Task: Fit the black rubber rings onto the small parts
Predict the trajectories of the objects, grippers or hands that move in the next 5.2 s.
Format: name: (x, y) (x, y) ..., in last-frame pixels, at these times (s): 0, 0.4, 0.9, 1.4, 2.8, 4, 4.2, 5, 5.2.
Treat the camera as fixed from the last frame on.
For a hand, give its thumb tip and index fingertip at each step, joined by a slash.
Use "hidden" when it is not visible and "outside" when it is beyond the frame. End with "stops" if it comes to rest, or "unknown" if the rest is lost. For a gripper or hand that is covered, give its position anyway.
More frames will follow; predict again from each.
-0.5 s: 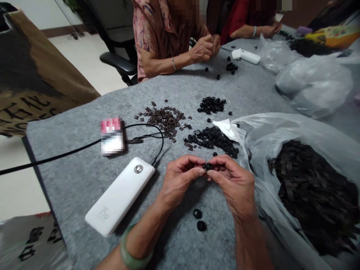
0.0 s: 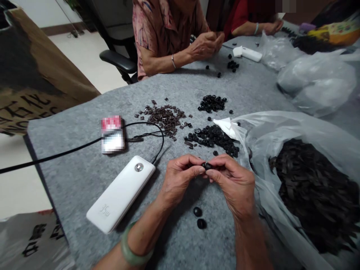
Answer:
left hand: (207, 168)/(205, 167) (207, 163)/(209, 166) (205, 165)/(202, 163) (205, 163)/(202, 163) (202, 167)/(208, 163) (204, 165)/(206, 164) stops
right hand: (206, 170)/(206, 169) (202, 169)/(206, 167) (203, 170)/(207, 167) (207, 164)/(207, 162) (210, 164)/(208, 162) (207, 165)/(208, 162) (207, 165)/(208, 162) (201, 168)/(207, 168) (200, 169)/(204, 169)

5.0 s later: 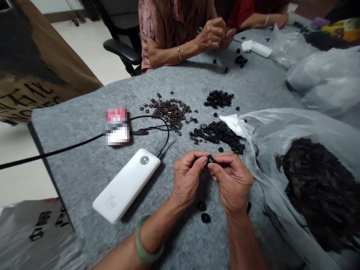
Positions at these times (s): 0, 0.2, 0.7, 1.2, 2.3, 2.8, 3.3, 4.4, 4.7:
black round cap: (210, 159) (211, 161) (209, 163) (210, 163) (209, 165) (210, 167) (207, 164) (212, 163) (211, 164)
left hand: (209, 158)/(210, 156) (210, 158)/(209, 157) (211, 157)/(204, 153) (213, 159)/(212, 169) (214, 160)/(210, 169) (216, 161)/(212, 171) (212, 156)/(211, 168) (214, 159)/(211, 169) (214, 163)/(209, 169)
right hand: (208, 163)/(213, 163) (207, 164)/(211, 164) (207, 165)/(206, 157) (211, 163)/(211, 162) (211, 165)/(210, 167) (212, 166)/(211, 171) (208, 164)/(210, 166) (208, 164)/(211, 161) (207, 165)/(208, 162)

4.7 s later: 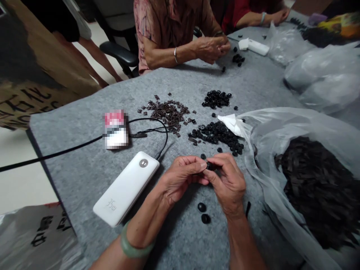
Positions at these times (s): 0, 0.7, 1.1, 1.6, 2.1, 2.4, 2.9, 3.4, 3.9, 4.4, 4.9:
black round cap: (209, 166) (207, 171) (210, 162) (208, 161) (209, 163) (209, 163) (210, 163) (209, 162) (209, 162) (208, 165) (199, 215)
left hand: (212, 165)/(208, 171) (212, 168)/(209, 175) (214, 165)/(214, 160) (211, 165)/(212, 158) (213, 166)/(211, 162) (215, 167)/(209, 162) (216, 167)/(208, 161) (215, 166)/(209, 161) (213, 164)/(209, 159) (205, 159)/(205, 156) (199, 152)/(195, 151)
right hand: (205, 167)/(207, 163) (207, 171)/(206, 171) (211, 166)/(208, 152) (213, 161)/(210, 162) (213, 161)/(210, 164) (214, 160)/(211, 164) (213, 159)/(210, 165) (211, 161)/(208, 161) (211, 163)/(209, 161) (207, 169)/(205, 167) (198, 210)/(203, 210)

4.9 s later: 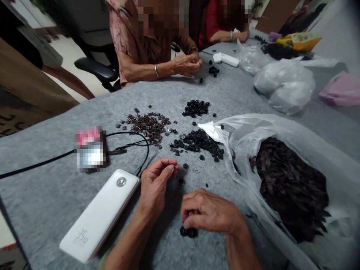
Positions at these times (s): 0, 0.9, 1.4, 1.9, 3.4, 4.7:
black round cap: (183, 231) (177, 242) stops
small black ring piece: hidden hidden (197, 167) (206, 165) hidden (191, 172)
left hand: (178, 165)/(175, 163) (179, 167)/(182, 170) (178, 170)/(184, 173) (170, 163)/(171, 161) (183, 168)/(182, 165) (196, 176)/(194, 170)
right hand: (182, 225)/(188, 224) (199, 170)/(196, 160) (198, 169)/(194, 164) (207, 164)/(203, 164) (200, 164)/(196, 161) (196, 172)/(193, 170)

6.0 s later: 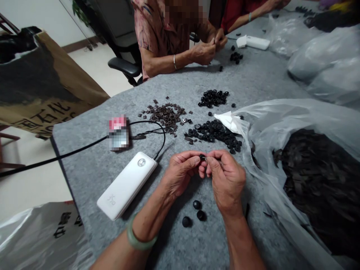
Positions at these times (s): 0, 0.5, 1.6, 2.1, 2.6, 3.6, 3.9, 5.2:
right hand: (208, 156)/(205, 159) (212, 160)/(205, 164) (207, 158)/(203, 160) (215, 155)/(213, 157) (207, 159)/(209, 158) (209, 161)/(208, 163) (207, 159)/(203, 161) (208, 162)/(205, 160)

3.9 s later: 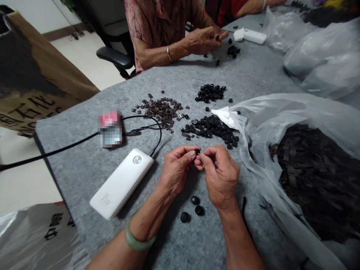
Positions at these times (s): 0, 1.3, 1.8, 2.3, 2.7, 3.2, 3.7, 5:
right hand: (205, 155)/(202, 156) (206, 158)/(203, 156) (207, 156)/(203, 154) (208, 157)/(204, 155) (205, 155)/(203, 154) (212, 152)/(205, 150) (206, 152)/(203, 153) (207, 153)/(202, 155)

